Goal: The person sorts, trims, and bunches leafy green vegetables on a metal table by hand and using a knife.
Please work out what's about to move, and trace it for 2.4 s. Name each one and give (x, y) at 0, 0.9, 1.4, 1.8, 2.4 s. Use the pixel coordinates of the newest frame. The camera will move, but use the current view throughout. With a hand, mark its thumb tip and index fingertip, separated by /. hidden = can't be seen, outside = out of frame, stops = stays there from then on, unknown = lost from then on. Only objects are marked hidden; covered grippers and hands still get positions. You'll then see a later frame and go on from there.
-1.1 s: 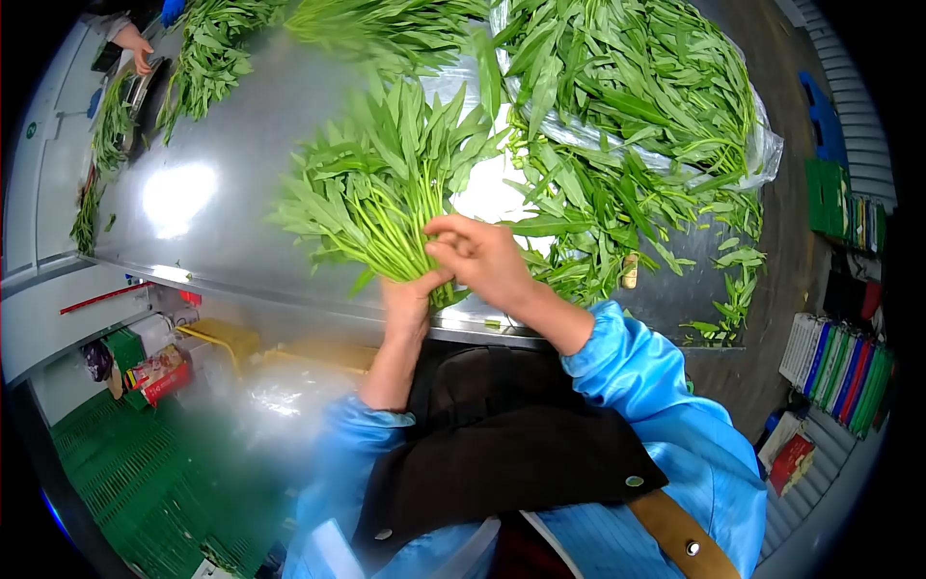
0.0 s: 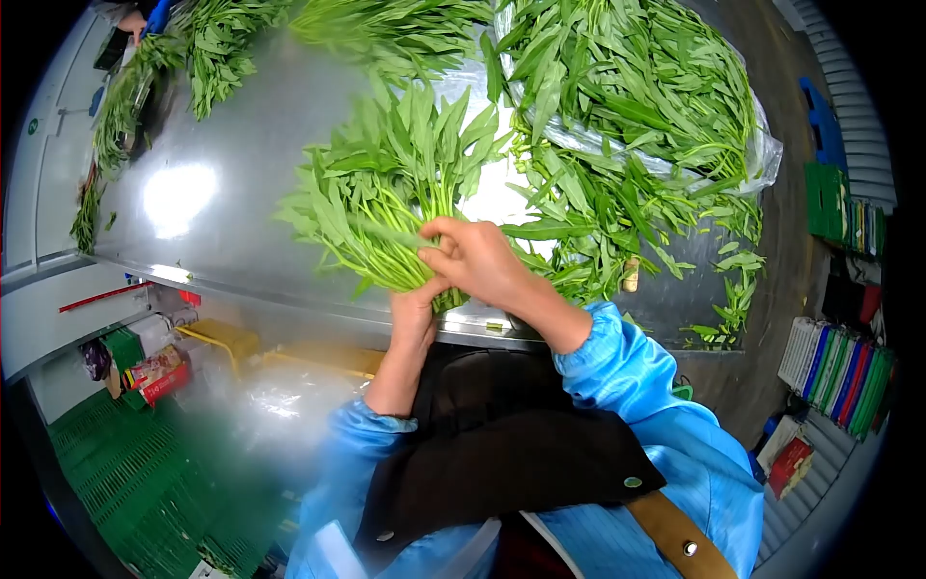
single leafy green stalk: (388, 233) (402, 328) (347, 226) hidden hidden
left hand: (450, 277)/(433, 249) (443, 278)/(421, 233) (452, 259)/(427, 234) stops
right hand: (426, 260)/(427, 248) (470, 329)/(465, 327) (391, 249)/(397, 232) (400, 243)/(405, 238) (399, 247)/(412, 244)

